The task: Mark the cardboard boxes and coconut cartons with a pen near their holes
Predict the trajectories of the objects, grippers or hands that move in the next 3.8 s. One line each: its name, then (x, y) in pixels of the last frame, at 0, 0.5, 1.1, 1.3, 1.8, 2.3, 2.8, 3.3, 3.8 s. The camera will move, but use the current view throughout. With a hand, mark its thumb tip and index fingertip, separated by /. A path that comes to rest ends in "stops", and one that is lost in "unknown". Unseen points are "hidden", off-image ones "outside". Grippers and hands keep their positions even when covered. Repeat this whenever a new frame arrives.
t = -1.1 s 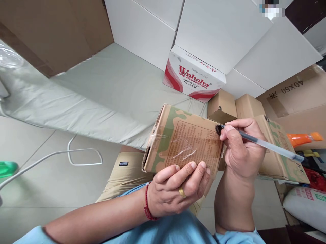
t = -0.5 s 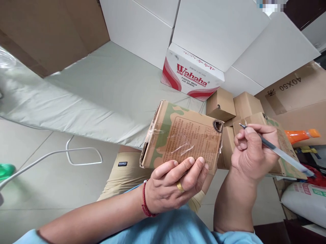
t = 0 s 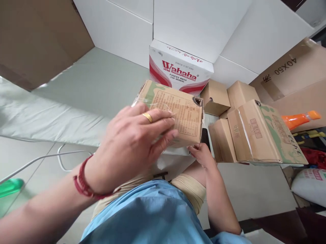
brown carton with green print: (171, 114) (168, 115) (171, 94) (168, 95) (169, 97) stops
black smartphone: (205, 138) (205, 138) (205, 138) (205, 138) (205, 138) (201, 138) (205, 137) (200, 120) (202, 124)
left hand: (173, 129)/(176, 125) (156, 110)/(144, 88) (163, 113)/(144, 86) (169, 117)/(177, 98) (170, 114)/(190, 107) (170, 113)/(188, 108) (170, 113)/(184, 107) (172, 113)/(185, 110) (171, 114)/(184, 107)
right hand: (186, 145)/(193, 154) (198, 136)/(191, 131) (184, 104)/(187, 90) (182, 103)/(185, 90) (202, 144)/(213, 138) (194, 148)/(207, 144) (192, 141)/(205, 131) (176, 125)/(204, 113) (175, 127)/(203, 113)

